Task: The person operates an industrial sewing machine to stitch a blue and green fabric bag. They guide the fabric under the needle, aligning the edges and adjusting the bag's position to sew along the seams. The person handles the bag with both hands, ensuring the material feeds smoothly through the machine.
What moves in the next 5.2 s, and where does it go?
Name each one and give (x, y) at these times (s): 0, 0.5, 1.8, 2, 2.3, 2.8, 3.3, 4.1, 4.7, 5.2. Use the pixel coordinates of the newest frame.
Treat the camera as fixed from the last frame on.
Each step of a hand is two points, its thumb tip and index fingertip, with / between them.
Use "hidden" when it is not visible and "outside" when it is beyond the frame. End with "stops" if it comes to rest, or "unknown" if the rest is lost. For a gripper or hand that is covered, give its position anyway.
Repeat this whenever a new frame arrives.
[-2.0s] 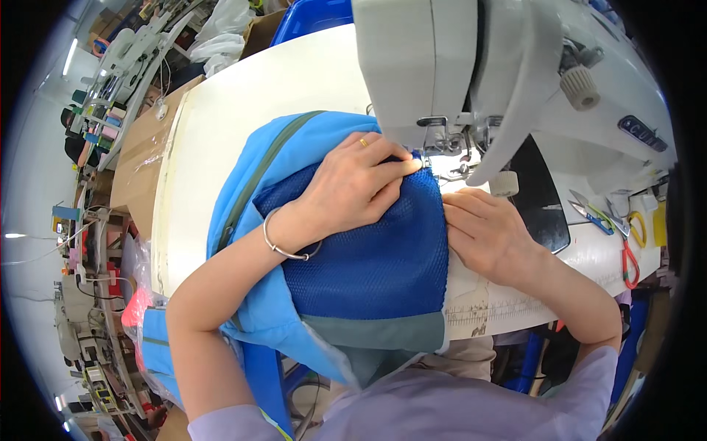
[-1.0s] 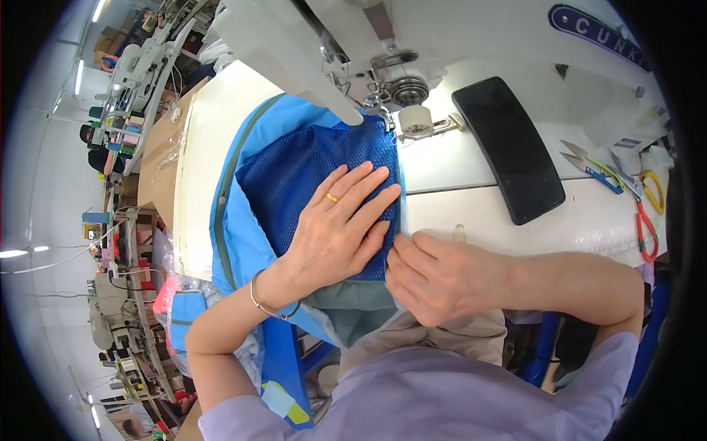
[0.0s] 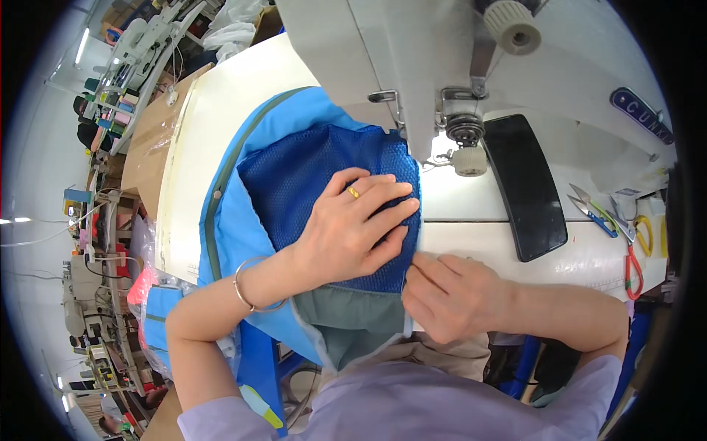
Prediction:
blue and green fabric bag: (312, 226) (312, 222) (285, 235) (292, 223) (297, 237) (298, 237) (309, 237) (311, 228) (311, 221) (309, 217)
left hand: (394, 227)/(413, 205) (392, 181)/(406, 163) (261, 211)/(280, 185) (350, 222)/(352, 191) (361, 232)/(362, 204) (359, 216)/(357, 197) (368, 236)/(365, 223) (373, 219)/(405, 205) (380, 216)/(397, 198) (383, 225)/(408, 206)
right hand: (422, 298)/(426, 284) (419, 252)/(419, 242) (313, 357)/(309, 351) (319, 357)/(331, 358) (334, 372)/(360, 367) (346, 364)/(365, 361) (402, 235)/(402, 225) (427, 238)/(432, 228) (418, 244)/(415, 231) (428, 254)/(427, 237)

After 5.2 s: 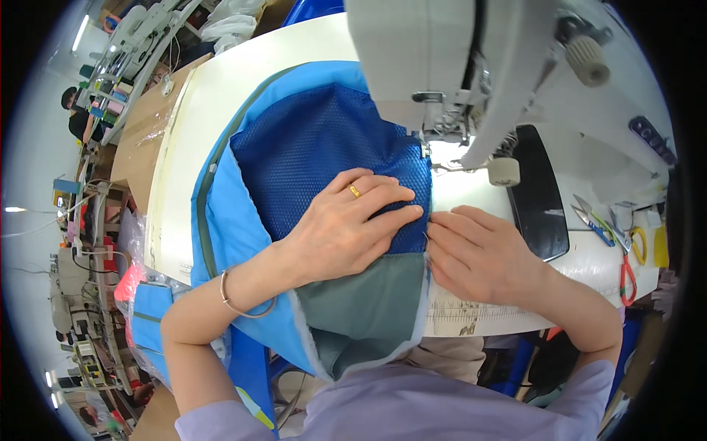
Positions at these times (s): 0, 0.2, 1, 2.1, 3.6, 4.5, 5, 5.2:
blue and green fabric bag: (312, 218) (309, 217) (311, 215) (321, 242) (312, 211) (278, 234) (305, 264) (273, 304)
left hand: (388, 228)/(416, 211) (388, 227)/(419, 203) (379, 168)/(412, 154) (387, 198)/(391, 184) (388, 195)/(420, 175) (166, 199)/(174, 211) (245, 280)/(281, 280) (153, 281)/(159, 235)
right hand: (434, 259)/(434, 243) (446, 258)/(442, 241) (436, 220)/(426, 193) (424, 285)/(421, 267) (430, 274)/(425, 255) (363, 324)/(383, 295) outside/(309, 420) (375, 426)/(346, 427)

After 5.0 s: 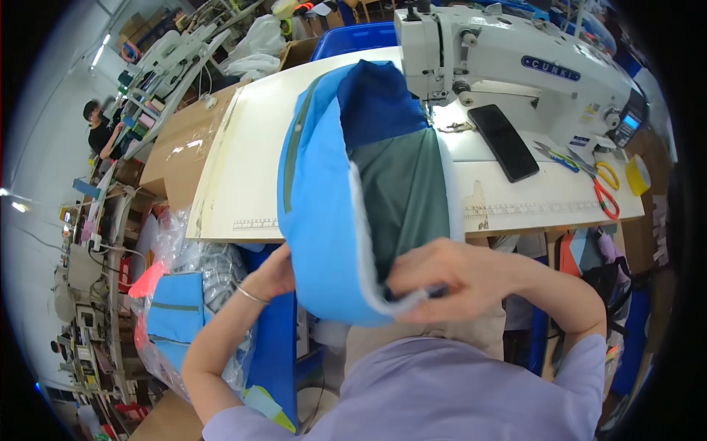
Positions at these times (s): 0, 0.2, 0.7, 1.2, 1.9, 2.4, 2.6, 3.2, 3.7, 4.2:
blue and green fabric bag: (365, 190) (354, 192) (347, 184) (362, 185) (366, 196) (359, 202) (361, 201) (364, 206) (372, 162) (371, 166)
left hand: (298, 236)/(325, 245) (232, 204)/(243, 173) (253, 155)/(265, 137) (409, 115)/(388, 105) (411, 149)/(425, 153) (406, 288)/(410, 282) (425, 295)/(435, 290) (410, 196)/(416, 195) (414, 201)/(418, 204) (421, 189)/(428, 191)
right hand: (409, 323)/(381, 304) (434, 330)/(410, 325) (372, 325)/(362, 319) (386, 345)/(377, 331) (378, 365)/(365, 354) (381, 366)/(368, 354) (383, 366)/(371, 355) (386, 368)/(372, 356) (447, 227)/(441, 202) (440, 239)/(433, 224)

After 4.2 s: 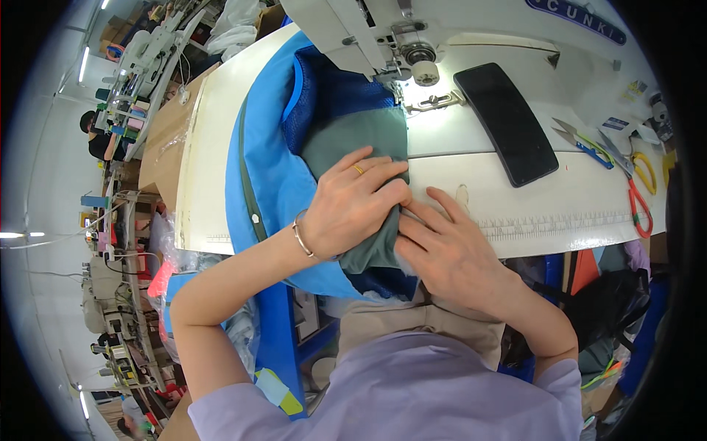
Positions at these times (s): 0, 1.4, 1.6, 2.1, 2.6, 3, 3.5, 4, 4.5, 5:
blue and green fabric bag: (317, 171) (313, 162) (315, 161) (319, 169) (319, 209) (325, 214) (323, 195) (319, 171) (318, 188) (321, 188)
left hand: (388, 190)/(394, 195) (394, 185)/(410, 148) (393, 174)/(409, 140) (366, 198)/(397, 179) (367, 199)/(390, 189) (374, 189)/(399, 176) (379, 183)/(409, 171) (380, 139)/(404, 126) (398, 163)/(406, 167) (379, 277)/(394, 269)
right hand: (410, 256)/(402, 237) (426, 244)/(414, 225) (427, 238)/(416, 218) (444, 300)/(428, 284) (357, 340)/(356, 324) (363, 361)/(360, 354) (378, 352)/(365, 331) (375, 306)/(372, 283) (368, 329)/(366, 321) (366, 332)/(366, 328)

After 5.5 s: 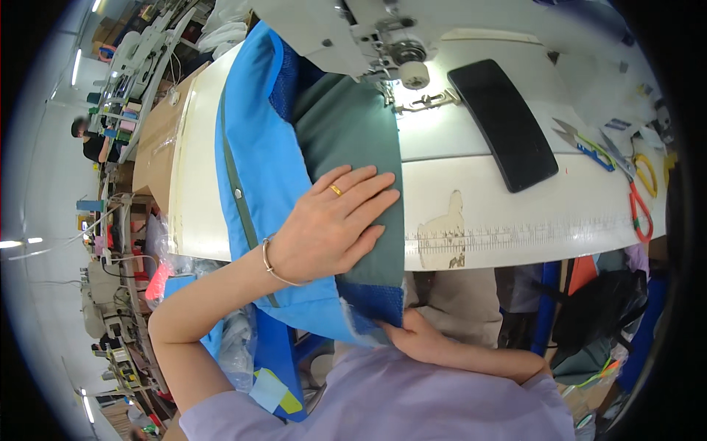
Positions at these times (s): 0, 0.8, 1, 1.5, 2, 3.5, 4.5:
blue and green fabric bag: (313, 193) (304, 171) (294, 170) (210, 242) (304, 187) stops
left hand: (373, 231)/(394, 193) (358, 126)/(366, 101) (233, 104)/(214, 101) (89, 288)/(77, 255) (267, 342)/(261, 340) (372, 205)/(397, 177) (334, 278)/(371, 214)
right hand: (368, 325)/(358, 325) (385, 268)/(352, 286) (391, 263)/(356, 287) (357, 290)/(361, 286) (342, 281)/(345, 269) (365, 335)/(383, 338) (391, 310)/(399, 303)

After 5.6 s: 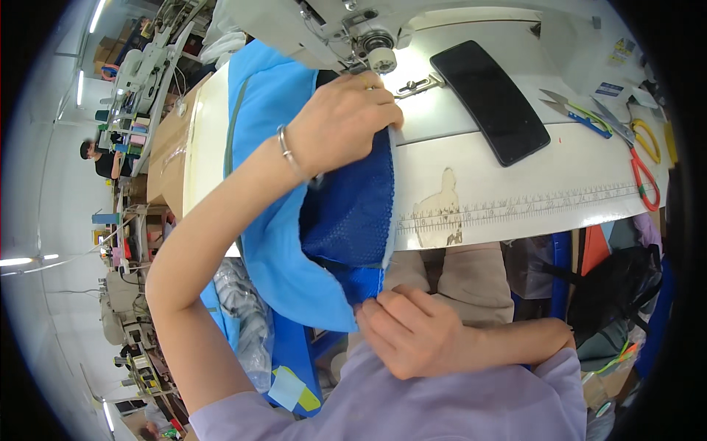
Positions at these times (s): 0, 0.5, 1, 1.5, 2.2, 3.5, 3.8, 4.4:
blue and green fabric bag: (309, 182) (313, 181) (313, 174) (311, 179) (313, 171) (295, 146) (307, 154) (306, 155)
left hand: (371, 121)/(390, 121) (368, 202)/(369, 196) (358, 276)/(395, 229) (356, 252)/(377, 221) (387, 189)/(389, 139) (321, 165)/(348, 129) (364, 232)/(366, 209) (374, 244)/(389, 214)
right hand: (379, 328)/(371, 311) (383, 331)/(395, 322) (392, 308)/(389, 291) (404, 279)/(392, 255) (412, 276)/(400, 257) (407, 261)/(392, 241) (407, 278)/(394, 261) (416, 281)/(404, 263)

